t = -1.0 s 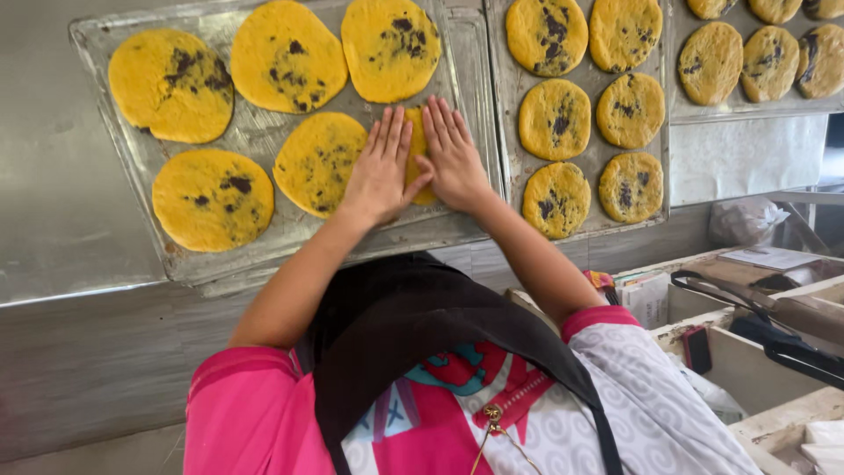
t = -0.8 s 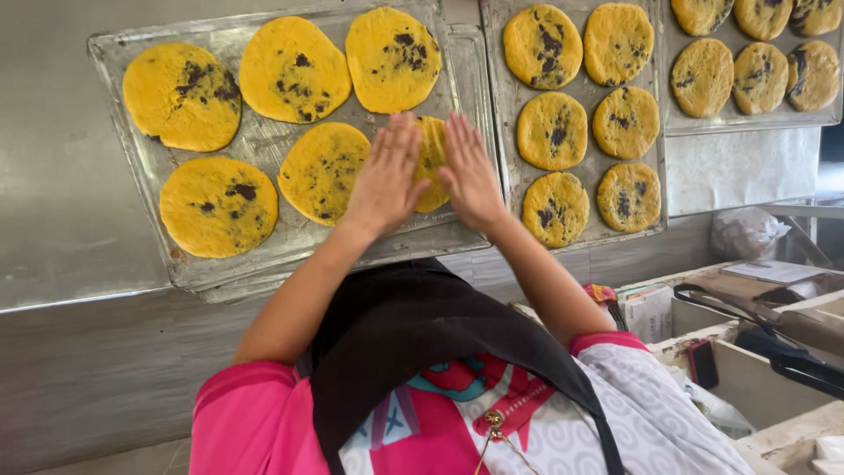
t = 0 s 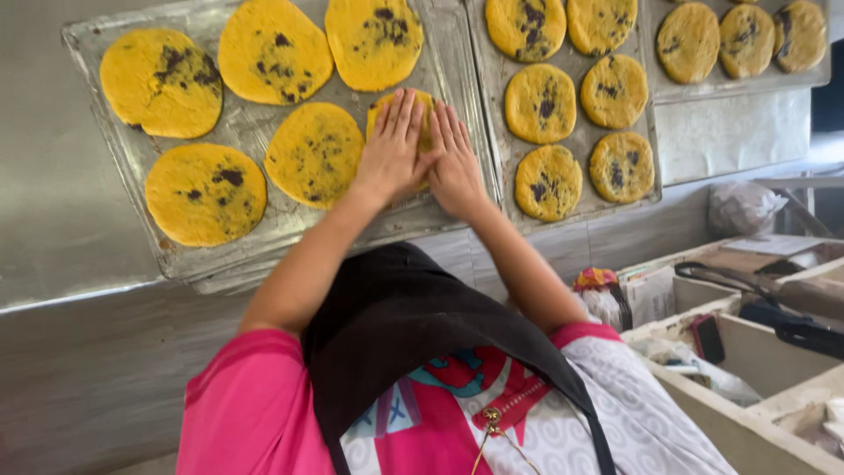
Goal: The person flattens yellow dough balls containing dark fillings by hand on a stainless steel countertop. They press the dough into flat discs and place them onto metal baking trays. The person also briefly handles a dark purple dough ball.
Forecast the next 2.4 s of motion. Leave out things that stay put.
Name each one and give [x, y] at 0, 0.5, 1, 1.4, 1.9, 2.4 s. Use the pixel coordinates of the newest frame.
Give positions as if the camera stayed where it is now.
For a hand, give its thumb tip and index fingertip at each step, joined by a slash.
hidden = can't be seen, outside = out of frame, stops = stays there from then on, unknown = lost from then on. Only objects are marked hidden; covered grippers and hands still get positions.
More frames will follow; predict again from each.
metal baking tray with six large yellow dough discs: [274, 121] [274, 121] [256, 166] [255, 197] [213, 229] [83, 423]
left hand: [441, 156]/[421, 105] [439, 218]/[426, 166] [128, 219]/[126, 228] [175, 239]/[169, 249] [112, 278]/[116, 282] outside
right hand: [428, 157]/[433, 115] [442, 215]/[442, 177] [448, 143]/[455, 121] [463, 139]/[481, 136] [455, 125]/[468, 138] [255, 103]/[278, 113]

